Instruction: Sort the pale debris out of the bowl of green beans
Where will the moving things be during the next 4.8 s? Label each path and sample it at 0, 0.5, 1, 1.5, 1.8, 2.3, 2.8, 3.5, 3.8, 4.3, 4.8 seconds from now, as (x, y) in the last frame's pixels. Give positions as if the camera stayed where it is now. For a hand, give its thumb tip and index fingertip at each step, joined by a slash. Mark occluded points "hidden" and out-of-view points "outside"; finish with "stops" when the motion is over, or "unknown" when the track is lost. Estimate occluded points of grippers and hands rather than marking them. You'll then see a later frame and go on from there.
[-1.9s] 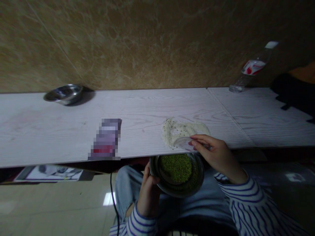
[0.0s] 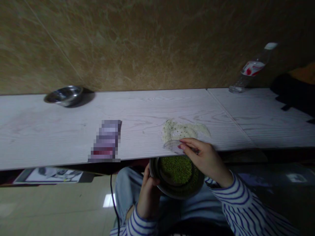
clear plastic protractor: (174, 146) (191, 135) (176, 133) (182, 132) (173, 136) (176, 141) (182, 141) (177, 146) (178, 147) (175, 148) (170, 149)
pile of white rice mixed with green beans: (180, 132) (178, 130) (174, 130) (173, 130) (174, 128) (175, 130) (175, 131) stops
right hand: (182, 146)/(177, 142) (196, 135)/(193, 131) (182, 132)/(177, 128) (186, 132)/(183, 128) (178, 135)/(175, 131) (181, 140)/(178, 136) (187, 139)/(185, 135) (184, 145)/(180, 141) (185, 145)/(181, 142) (181, 147)/(177, 143) (177, 147)/(173, 143)

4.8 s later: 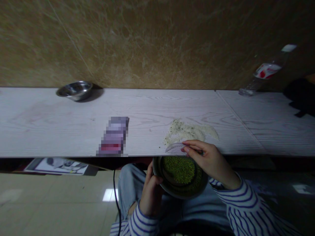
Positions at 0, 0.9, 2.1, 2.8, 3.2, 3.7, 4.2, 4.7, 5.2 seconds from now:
clear plastic protractor: (177, 149) (190, 141) (179, 146) (179, 144) (176, 145) (180, 144) (177, 143) (179, 139) (179, 143)
right hand: (185, 147)/(181, 144) (192, 140)/(190, 136) (183, 145)/(180, 140) (185, 142)/(182, 139) (181, 144)/(178, 140) (185, 142)/(182, 139) (182, 143)/(179, 138) (183, 140)/(180, 135) (184, 141)/(181, 137)

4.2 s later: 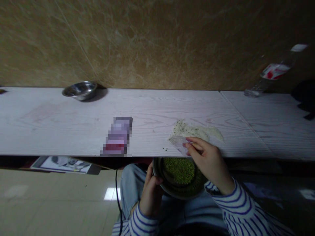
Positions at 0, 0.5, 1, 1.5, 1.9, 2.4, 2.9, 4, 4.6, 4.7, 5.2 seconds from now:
steel bowl of green mung beans: (180, 176) (180, 176) (180, 176) (180, 175) (179, 175) (178, 175) (174, 175) (179, 186) (182, 182) (184, 182) (186, 176)
clear plastic protractor: (181, 144) (182, 140) (183, 144) (180, 146) (177, 147) (190, 136) (169, 141) (198, 148) (217, 135) (216, 130) (216, 126)
left hand: (162, 177)/(160, 158) (162, 177)/(159, 158) (161, 176)/(158, 158) (160, 177)/(158, 158) (160, 177)/(158, 158) (160, 176)/(157, 158) (156, 177)/(153, 158) (161, 192)/(159, 174) (165, 188)/(160, 168) (166, 187)/(163, 168) (173, 182)/(166, 163)
right hand: (186, 144)/(183, 139) (187, 141)/(184, 137) (188, 143)/(185, 138) (185, 145)/(182, 141) (183, 146)/(179, 141) (194, 137)/(192, 133) (176, 142)/(170, 138) (208, 150)/(203, 145) (226, 137)/(223, 131) (226, 133)/(223, 127) (224, 131)/(221, 124)

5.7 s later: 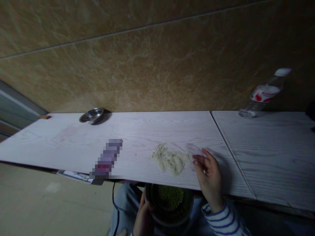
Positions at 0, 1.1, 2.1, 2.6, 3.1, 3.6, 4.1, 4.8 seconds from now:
steel bowl of green mung beans: (169, 202) (163, 199) stops
clear plastic protractor: (195, 153) (195, 159) (183, 159) (180, 155) (166, 154) (175, 168) (180, 164) (181, 152)
left hand: (154, 203)/(152, 185) (149, 197)/(150, 181) (148, 198)/(149, 181) (147, 199)/(149, 180) (146, 199)/(148, 180) (147, 201)/(149, 182) stops
right hand: (196, 160)/(201, 150) (202, 166)/(201, 155) (186, 163)/(183, 152) (184, 156)/(181, 147) (170, 157)/(166, 148) (181, 172)/(177, 163) (186, 165)/(181, 159) (184, 154)/(183, 146)

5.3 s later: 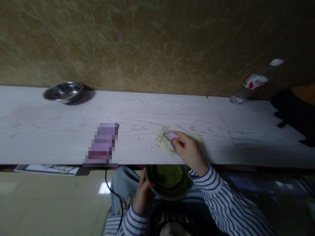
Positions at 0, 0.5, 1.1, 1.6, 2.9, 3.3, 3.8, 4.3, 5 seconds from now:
clear plastic protractor: (172, 138) (176, 140) (181, 158) (187, 148) (183, 154) (181, 156) (185, 150) (185, 150) (185, 156)
right hand: (174, 140)/(171, 132) (180, 143)/(176, 135) (188, 157)/(180, 154) (194, 148)/(188, 144) (191, 154)/(185, 149) (189, 156)/(182, 151) (193, 150)/(187, 145) (194, 151)/(187, 146) (194, 156)/(186, 151)

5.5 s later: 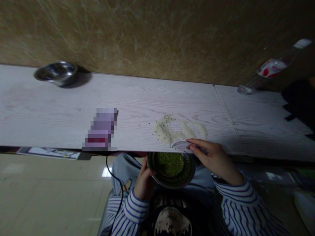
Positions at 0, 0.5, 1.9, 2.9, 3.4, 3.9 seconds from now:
clear plastic protractor: (183, 146) (181, 146) (183, 134) (182, 144) (176, 151) (174, 145)
right hand: (191, 146)/(184, 141) (190, 147)/(183, 142) (189, 134)/(184, 129) (190, 143)/(184, 139) (185, 150)/(178, 145) (183, 145)/(175, 140)

